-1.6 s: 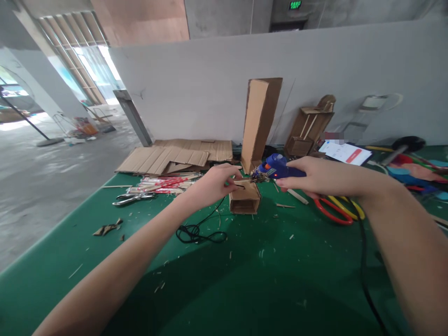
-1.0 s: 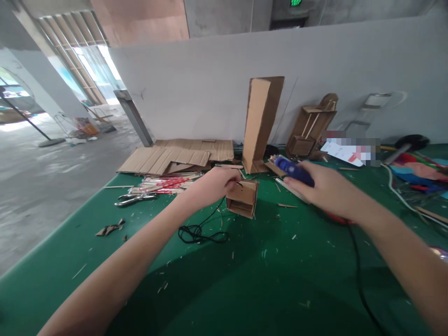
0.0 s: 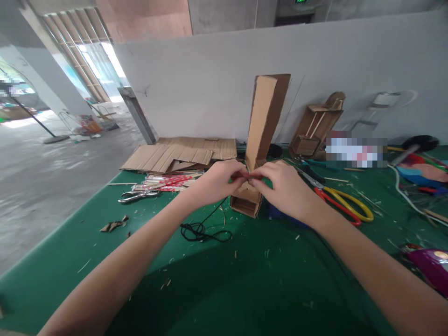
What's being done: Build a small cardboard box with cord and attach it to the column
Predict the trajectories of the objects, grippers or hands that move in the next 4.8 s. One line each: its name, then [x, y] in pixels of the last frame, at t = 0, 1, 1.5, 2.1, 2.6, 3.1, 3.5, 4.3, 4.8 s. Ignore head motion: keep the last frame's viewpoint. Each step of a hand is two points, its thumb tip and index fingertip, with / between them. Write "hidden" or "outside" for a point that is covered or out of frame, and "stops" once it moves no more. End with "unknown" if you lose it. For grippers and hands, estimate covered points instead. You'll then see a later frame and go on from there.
small cardboard box: [246, 199] [246, 199] [246, 199] [246, 199] [248, 200] [249, 201] [250, 201] [253, 194] [253, 190]
left hand: [243, 179]/[248, 183] [247, 178]/[254, 177] [257, 183]/[260, 180] [254, 180]/[254, 186] [240, 185]/[241, 188] [237, 185]/[241, 189] [238, 187]/[241, 190] [240, 191]/[241, 196] [239, 187]/[242, 191]
right hand: [251, 180]/[249, 180] [255, 171]/[266, 184] [255, 170]/[268, 191] [252, 170]/[265, 194] [255, 177]/[252, 176] [259, 181]/[253, 185] [261, 183]/[253, 185] [243, 202]/[248, 198] [253, 199]/[257, 194]

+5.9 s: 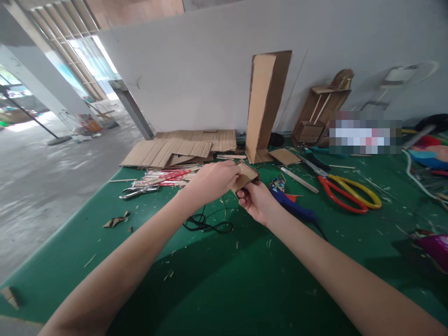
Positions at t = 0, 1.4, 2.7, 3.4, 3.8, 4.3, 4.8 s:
small cardboard box: [245, 177] [244, 178] [232, 175] stops
left hand: [235, 175]/[232, 180] [235, 177]/[232, 182] [227, 175]/[236, 173] [220, 173]/[229, 168] [221, 173]/[222, 168] [222, 173]/[228, 168] [221, 174]/[224, 169]
right hand: [236, 182]/[239, 180] [234, 183]/[239, 181] [229, 182]/[227, 174] [224, 179]/[220, 169] stops

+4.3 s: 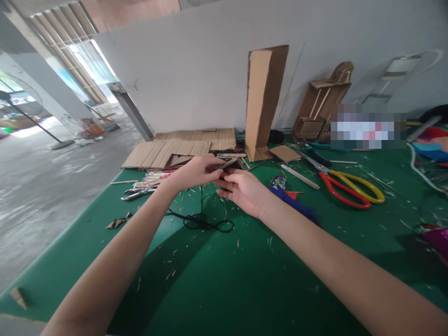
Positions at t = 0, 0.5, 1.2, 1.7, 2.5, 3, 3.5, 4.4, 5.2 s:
small cardboard box: [230, 171] [229, 171] [232, 173] [232, 169] [224, 186] [228, 187] [230, 188] stops
left hand: [221, 171]/[228, 167] [221, 173]/[224, 168] [227, 181]/[230, 169] [218, 177]/[232, 166] [222, 187]/[230, 168] [226, 193]/[225, 174] [229, 192]/[230, 174] [235, 192]/[245, 171] [237, 193]/[247, 171]
right hand: [223, 178]/[221, 169] [224, 177]/[221, 170] [233, 160]/[228, 170] [235, 164]/[230, 169] [225, 174]/[229, 183] [299, 192]/[295, 194] [305, 172]/[310, 179] [239, 183]/[239, 186] [238, 187]/[239, 193]

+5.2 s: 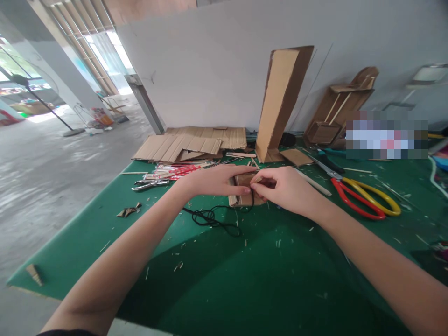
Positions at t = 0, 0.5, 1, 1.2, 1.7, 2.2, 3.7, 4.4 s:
small cardboard box: [246, 189] [245, 189] [244, 189] [245, 188] [243, 193] [243, 197] [240, 181] [242, 173]
left hand: [254, 193]/[262, 171] [249, 191]/[253, 180] [250, 190]/[250, 182] [249, 187]/[251, 178] [244, 196]/[254, 179] [236, 202]/[251, 168] [232, 186]/[246, 165] [244, 177]/[246, 159]
right hand: [254, 186]/[254, 193] [255, 182]/[252, 188] [254, 183]/[253, 190] [251, 183]/[250, 189] [271, 160]/[271, 163] [288, 166]/[279, 148] [249, 191]/[262, 208] [264, 174]/[260, 180]

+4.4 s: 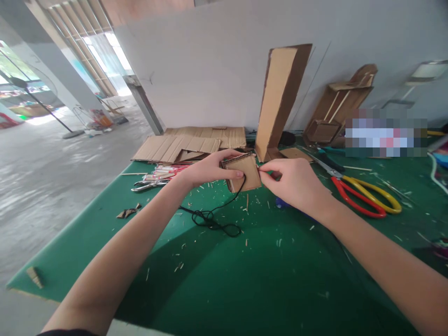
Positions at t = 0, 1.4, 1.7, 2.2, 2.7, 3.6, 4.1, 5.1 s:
small cardboard box: [242, 173] [244, 179] [244, 186] [245, 188] [245, 193] [252, 189] [250, 190] [243, 189]
black cord: [211, 219] [212, 216] [213, 214] [214, 207] [215, 207] [224, 211] [222, 209] [213, 205]
left hand: [244, 176]/[246, 158] [237, 167]/[240, 173] [242, 169]/[243, 172] [243, 176]/[249, 165] [243, 188]/[244, 185] [244, 174]/[247, 173] [248, 170]/[246, 175] [237, 176]/[228, 179]
right hand: [264, 173]/[260, 179] [254, 180]/[255, 182] [255, 181]/[253, 183] [253, 183]/[247, 186] [250, 178]/[247, 182] [259, 172]/[254, 174] [258, 175]/[252, 172] [253, 182]/[253, 189]

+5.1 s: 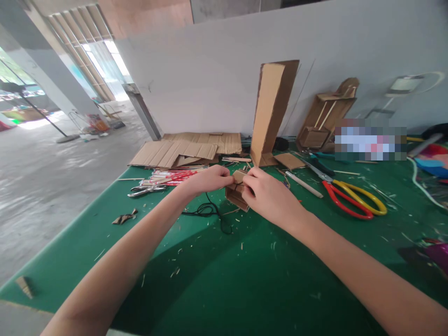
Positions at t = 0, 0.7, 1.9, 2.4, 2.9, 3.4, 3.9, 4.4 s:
small cardboard box: [238, 193] [232, 196] [230, 203] stops
black cord: [209, 209] [207, 203] [199, 205] [209, 202] [218, 199] [227, 196] stops
left hand: [232, 181]/[223, 184] [238, 168]/[239, 176] [234, 195]/[230, 198] [225, 186]/[228, 188] [223, 186]/[226, 189] [227, 186]/[227, 193] [230, 186]/[233, 188] [231, 187]/[230, 189]
right hand: [247, 186]/[247, 194] [241, 191]/[241, 195] [237, 196]/[233, 198] [239, 191]/[236, 194] [239, 187]/[238, 192] [237, 183]/[241, 190] [236, 185]/[239, 187] [235, 185]/[231, 188]

